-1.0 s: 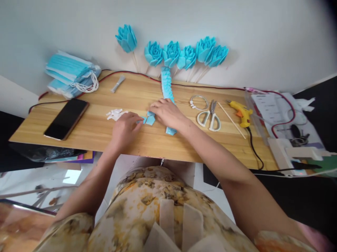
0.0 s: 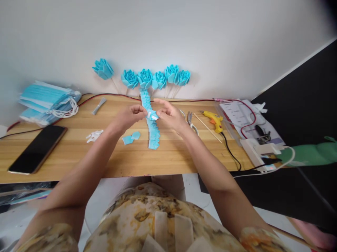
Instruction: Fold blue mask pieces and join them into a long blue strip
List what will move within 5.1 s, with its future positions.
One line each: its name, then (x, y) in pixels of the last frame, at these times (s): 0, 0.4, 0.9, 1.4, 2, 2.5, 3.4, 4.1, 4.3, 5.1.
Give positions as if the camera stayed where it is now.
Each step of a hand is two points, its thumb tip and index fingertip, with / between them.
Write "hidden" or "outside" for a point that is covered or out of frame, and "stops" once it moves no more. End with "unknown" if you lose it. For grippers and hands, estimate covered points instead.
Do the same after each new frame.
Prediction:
left hand: (147, 114)/(146, 116) (149, 111)/(147, 114) (154, 118)/(146, 121) (149, 115)/(146, 119) (151, 119)/(153, 119) (151, 119)/(153, 119) (151, 122)/(153, 123) (150, 118)/(150, 121) (146, 112)/(147, 114) (151, 121)/(146, 124)
right hand: (155, 114)/(151, 102) (158, 114)/(156, 116) (154, 118)/(154, 123) (154, 120)/(153, 123) (155, 118)/(155, 120) (154, 119)/(154, 122) stops

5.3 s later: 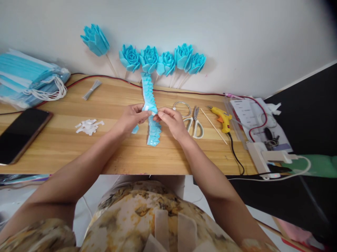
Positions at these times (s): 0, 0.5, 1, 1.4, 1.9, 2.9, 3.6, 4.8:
folded blue mask petal: (153, 111) (155, 108) (155, 108) (155, 109) (156, 110) (150, 111) (147, 111) (148, 119)
small white tape strip: (153, 113) (156, 110) hidden hidden hidden (146, 106) (143, 109) (150, 116)
left hand: (153, 113)/(147, 117) (152, 112)/(152, 112) (153, 114)/(153, 114) (151, 115)/(152, 116) (151, 114)/(153, 116) (87, 115)/(86, 119) (115, 111)/(117, 109) (152, 113)/(145, 114)
right hand: (157, 113)/(155, 116) (157, 111)/(157, 114) (155, 114)/(155, 116) (155, 115)/(154, 118) (155, 115)/(155, 118) (155, 115)/(155, 118) (152, 118)/(153, 121) (152, 117)/(153, 120)

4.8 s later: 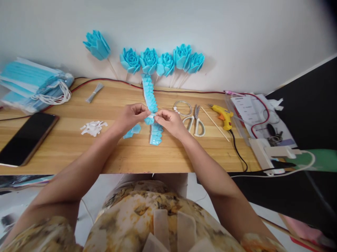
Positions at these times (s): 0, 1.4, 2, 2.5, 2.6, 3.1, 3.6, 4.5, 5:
folded blue mask petal: (150, 119) (153, 117) (151, 115) (152, 116) (152, 117) (151, 115) (154, 113) (153, 116) (154, 117)
left hand: (153, 113)/(146, 114) (151, 115)/(152, 117) (148, 109)/(148, 113) (154, 115)/(150, 118) (155, 116)/(150, 119) (150, 112)/(147, 117) (150, 112)/(150, 113) (149, 116)/(151, 119) (152, 116)/(151, 120)

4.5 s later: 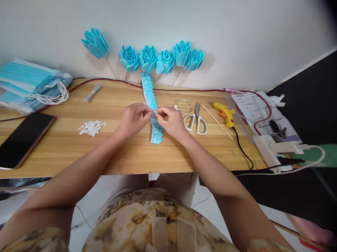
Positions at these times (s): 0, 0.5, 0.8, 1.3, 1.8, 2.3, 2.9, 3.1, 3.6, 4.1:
left hand: (150, 114)/(152, 117) (152, 113)/(151, 118) (153, 113)/(151, 118) (149, 112)/(150, 116) (155, 112)/(149, 114) (154, 111)/(149, 113) (153, 112)/(151, 110) (153, 106)/(155, 108) (154, 106)/(150, 114) (157, 113)/(151, 117)
right hand: (155, 114)/(154, 117) (155, 115)/(155, 118) (155, 115)/(155, 119) (155, 116)/(156, 119) (156, 112)/(155, 118) (158, 109)/(156, 114) (155, 114)/(154, 113) (158, 110)/(156, 109) (160, 108)/(157, 107) (159, 107)/(158, 106)

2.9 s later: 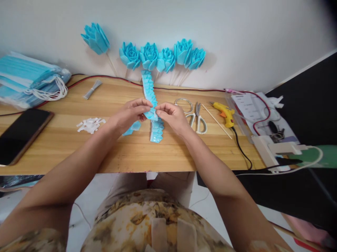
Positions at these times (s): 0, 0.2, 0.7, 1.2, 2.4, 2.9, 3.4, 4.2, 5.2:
folded blue mask petal: (151, 113) (154, 110) (155, 108) (155, 107) (152, 102) (156, 102) (155, 104) (151, 100) (113, 102)
small white tape strip: (154, 111) (158, 110) (158, 110) (158, 110) (153, 107) hidden hidden (159, 103) hidden
left hand: (153, 110)/(151, 108) (153, 104)/(155, 106) (155, 104)/(150, 112) (157, 111)/(151, 115) (151, 107)/(147, 110) (155, 111)/(151, 113) (153, 111)/(150, 114) (146, 105)/(144, 109) (112, 110)/(109, 120)
right hand: (155, 112)/(154, 111) (158, 108)/(156, 107) (160, 106)/(158, 105) (160, 106)/(159, 104) (162, 105)/(162, 110) (156, 111)/(155, 113) (159, 110)/(156, 113) (163, 105)/(160, 108) (112, 114)/(118, 120)

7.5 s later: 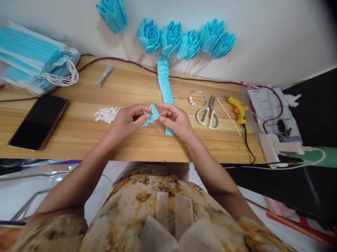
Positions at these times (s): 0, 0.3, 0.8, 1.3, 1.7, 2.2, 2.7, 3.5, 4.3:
right hand: (157, 119)/(154, 107) (161, 115)/(156, 107) (155, 119)/(153, 118) (155, 118)/(153, 120) (159, 117)/(158, 118) (155, 119)/(154, 119) (157, 118)/(154, 118) (158, 117)/(156, 120) (159, 119)/(157, 115)

